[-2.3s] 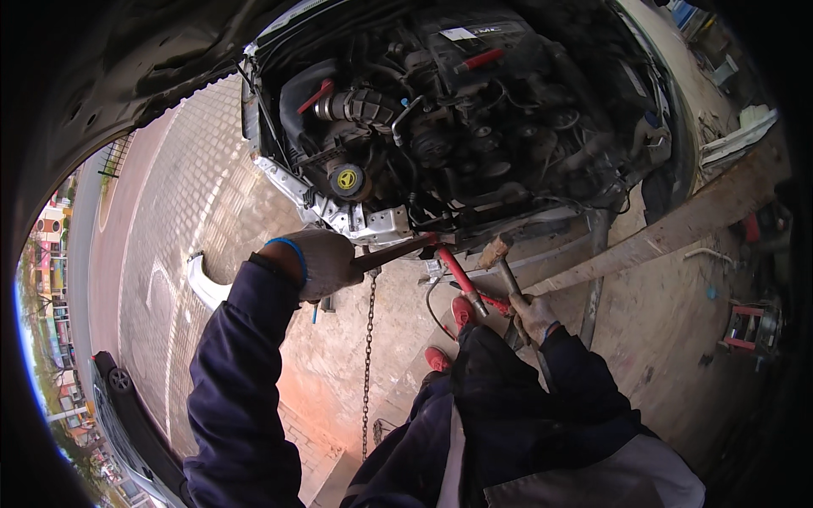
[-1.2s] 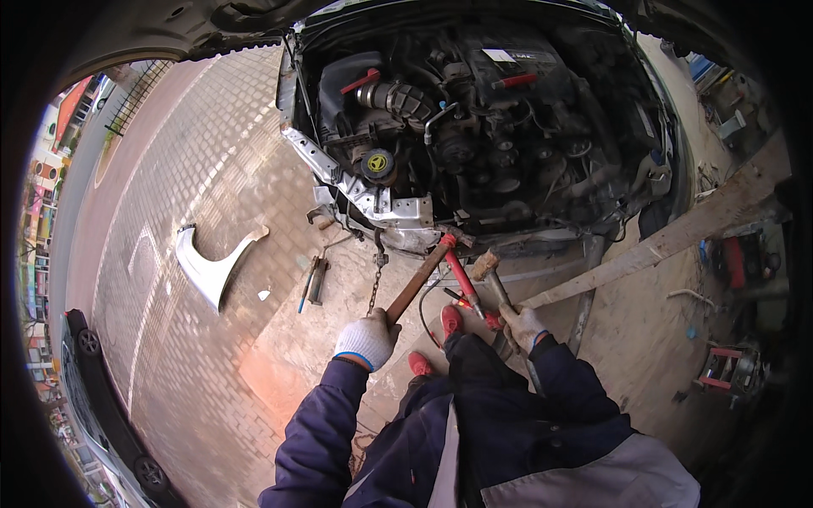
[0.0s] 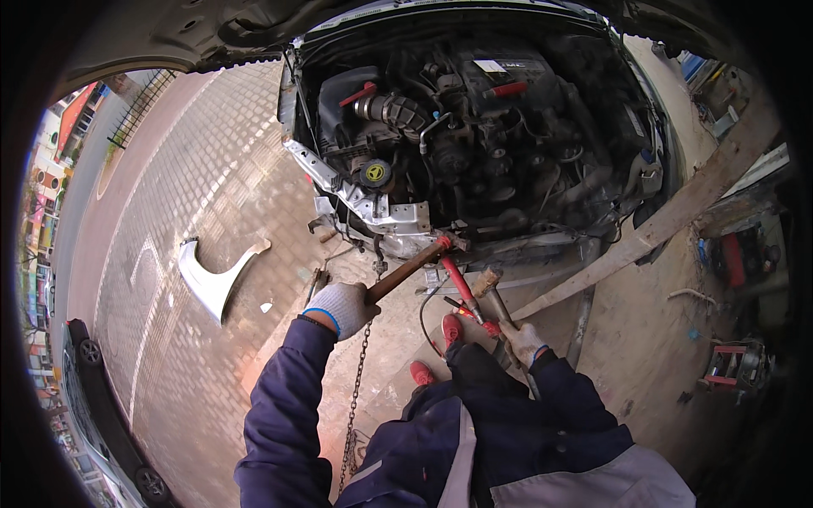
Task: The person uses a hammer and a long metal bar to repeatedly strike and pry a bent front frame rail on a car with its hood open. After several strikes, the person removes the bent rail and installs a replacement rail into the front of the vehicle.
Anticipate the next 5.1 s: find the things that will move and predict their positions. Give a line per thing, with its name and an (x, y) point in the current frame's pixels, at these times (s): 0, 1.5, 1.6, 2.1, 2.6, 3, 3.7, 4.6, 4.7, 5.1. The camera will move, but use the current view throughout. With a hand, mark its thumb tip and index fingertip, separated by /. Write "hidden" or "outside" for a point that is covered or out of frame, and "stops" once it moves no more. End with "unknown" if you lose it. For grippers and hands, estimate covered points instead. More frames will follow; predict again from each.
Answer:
wooden-handled hammer with red tape: (404, 272) (420, 191) (421, 191) (432, 196) (426, 193) (426, 189) (416, 190) (403, 219) (405, 223) (397, 247)
metal-handled sledgehammer: (504, 315) (522, 316) (522, 319) (513, 343) (501, 352) (502, 360) (500, 361) (501, 341) (502, 337) (503, 324)
left hand: (376, 310)/(358, 303) (384, 172)/(376, 158) (385, 172)/(377, 154) (394, 176)/(377, 152) (390, 166)/(375, 144) (389, 160)/(373, 138) (381, 165)/(368, 140) (351, 221)/(336, 213) (351, 227)/(338, 221) (347, 261)/(335, 264)
right hand: (501, 321)/(502, 338) (521, 319)/(520, 338) (520, 326)/(519, 342) (507, 349)/(503, 364) (497, 360)/(494, 370) (498, 367)/(493, 377) (495, 367)/(492, 379) (497, 345)/(494, 361) (497, 342)/(495, 358) (500, 329)/(497, 343)

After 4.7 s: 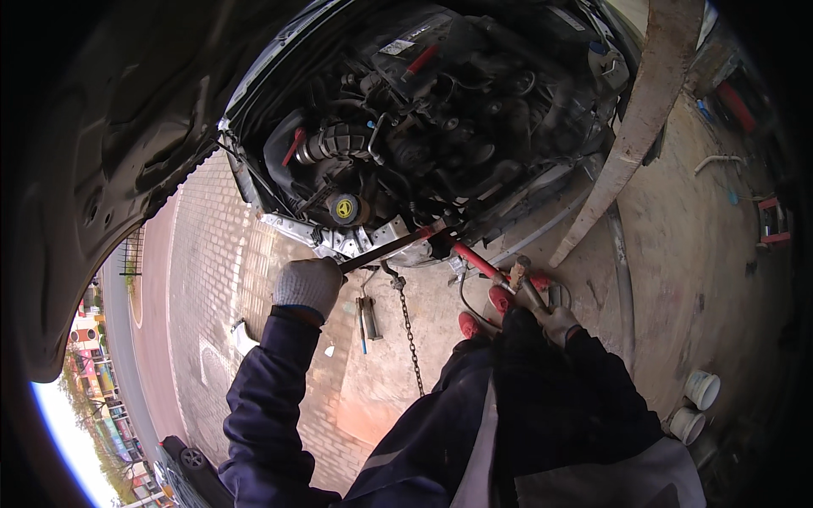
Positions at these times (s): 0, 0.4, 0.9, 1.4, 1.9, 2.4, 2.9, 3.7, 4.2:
wooden-handled hammer with red tape: (385, 249) (388, 273) (386, 266) (400, 286) (420, 300) (396, 293) (380, 269) (391, 273) (431, 389)
metal-handled sledgehammer: (537, 301) (534, 288) (540, 285) (553, 298) (520, 270) (522, 272) (523, 245) (490, 213) (506, 187)
left hand: (338, 278)/(325, 278) (350, 308)/(341, 315) (341, 313)/(343, 316) (382, 344)/(375, 347) (419, 353)/(404, 349) (380, 341)/(365, 341) (344, 308)/(330, 308) (347, 304)/(332, 307) (437, 424)/(428, 434)
right hand: (534, 309)/(539, 324) (531, 295)/(535, 308) (538, 291)/(542, 303) (550, 303)/(555, 317) (518, 275)/(526, 288) (516, 277)/(524, 290) (519, 253)/(530, 266) (483, 214)/(498, 230) (495, 173)/(500, 197)

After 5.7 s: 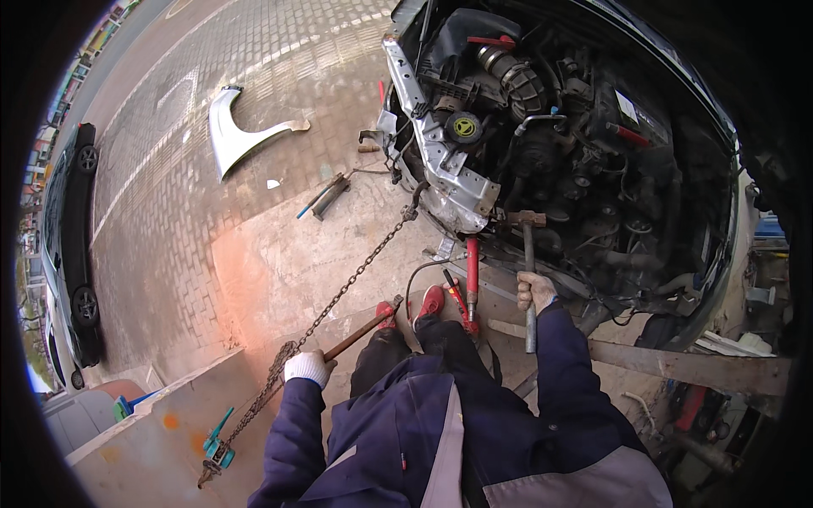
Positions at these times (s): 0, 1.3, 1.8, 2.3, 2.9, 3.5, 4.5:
wooden-handled hammer with red tape: (357, 334) (342, 339) (349, 320) (341, 330) (371, 278) (378, 243) (434, 285)
metal-handled sledgehammer: (530, 264) (557, 249) (617, 263) (502, 266) (548, 314) (474, 390) (525, 370)
left hand: (336, 363)/(319, 364) (328, 371)/(316, 374) (334, 354)/(321, 358) (328, 362)/(315, 365) (335, 315)/(325, 320) (329, 275)/(322, 281) (381, 323)/(373, 327)
right hand: (521, 271)/(524, 276) (561, 237)/(561, 249) (606, 256)/(610, 267) (493, 279)/(501, 284) (525, 322)/(529, 324) (458, 398)/(463, 403) (485, 310)/(470, 304)

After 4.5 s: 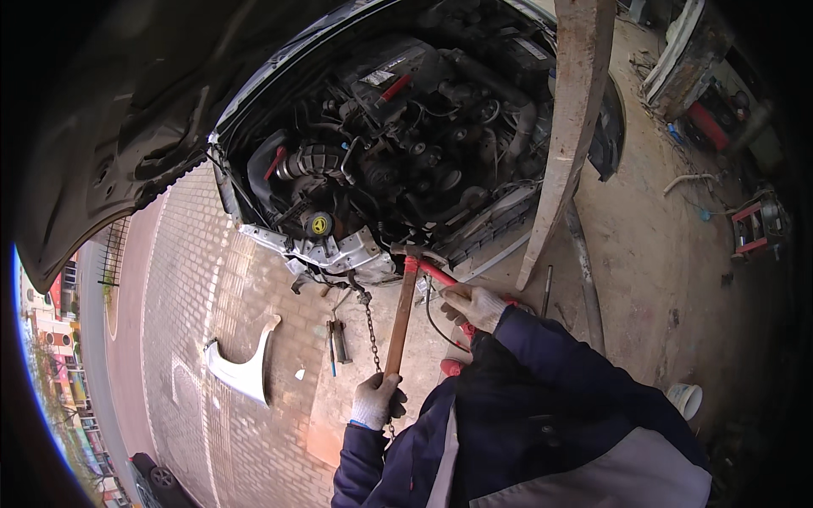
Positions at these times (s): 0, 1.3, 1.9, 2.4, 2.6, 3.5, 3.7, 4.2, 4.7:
wooden-handled hammer with red tape: (400, 320) (395, 307) (390, 306) (398, 292) (400, 290) (405, 294) (410, 294) (411, 312) (420, 306)
left hand: (395, 375)/(399, 382) (393, 343)/(402, 350) (401, 351)/(395, 356) (407, 340)/(396, 345) (410, 335)/(400, 340) (409, 342)/(400, 346) (413, 346)/(404, 348) (415, 365)/(405, 365) (434, 354)/(424, 354)
right hand: (450, 294)/(445, 302) (387, 258)/(387, 261) (377, 272)/(380, 272) (405, 252)/(409, 256) (402, 222)/(410, 217) (400, 235)/(408, 238) (409, 237)/(417, 241) (408, 246)/(418, 252) (404, 251)/(410, 244)

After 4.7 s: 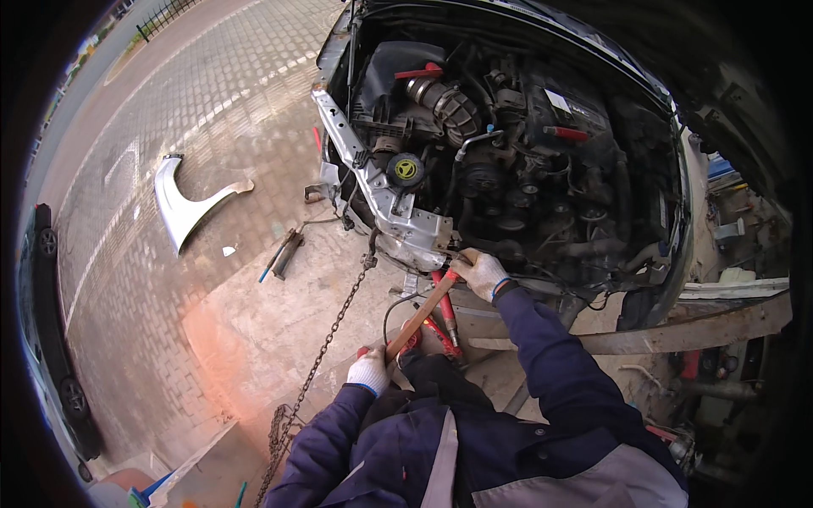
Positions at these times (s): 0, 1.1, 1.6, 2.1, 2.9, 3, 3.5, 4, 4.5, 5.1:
wooden-handled hammer with red tape: (419, 316) (409, 321) (462, 197) (457, 181) (446, 181) (441, 187) (410, 232) (407, 253) (399, 294) (390, 312)
left hand: (394, 364)/(382, 355) (362, 359)/(348, 334) (514, 128)/(510, 97) (482, 97)/(495, 95) (456, 97)/(467, 92) (452, 103)/(461, 98) (402, 190)/(395, 186) (408, 264)/(371, 250) (377, 334)/(359, 316) (345, 362)/(331, 342)
right hand: (452, 263)/(457, 259) (480, 265)/(478, 283) (454, 260)/(449, 278) (450, 255)/(450, 266) (448, 246)/(445, 260) (447, 247)/(441, 260) (444, 244)/(439, 260) (447, 243)/(442, 255) (456, 248)/(456, 255) (458, 256)/(456, 255)

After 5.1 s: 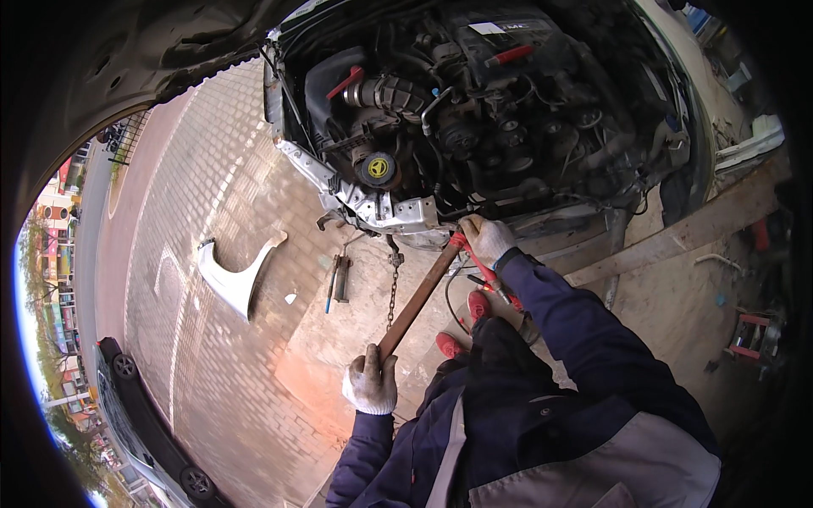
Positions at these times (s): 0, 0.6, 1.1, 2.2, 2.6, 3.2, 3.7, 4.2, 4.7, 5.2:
wooden-handled hammer with red tape: (418, 300) (420, 301) (409, 263) (496, 266) (528, 242) (545, 385) (559, 399) (599, 379) (656, 333) (668, 336)
left hand: (393, 358)/(372, 346) (393, 358)/(377, 344) (362, 293)/(351, 285) (449, 339)/(444, 326) (410, 354)/(406, 351) (396, 359)/(394, 355) (415, 355)/(412, 350) (498, 354)/(487, 342) (639, 334)/(630, 318) (646, 191)/(632, 190)
right hand: (464, 222)/(464, 222) (461, 227)/(464, 223) (465, 215)/(470, 222) (484, 254)/(481, 255) (520, 267)/(528, 263) (532, 395)/(540, 397) (543, 410)/(551, 409) (589, 392)/(592, 389) (649, 355)/(654, 342) (664, 354)/(665, 344)

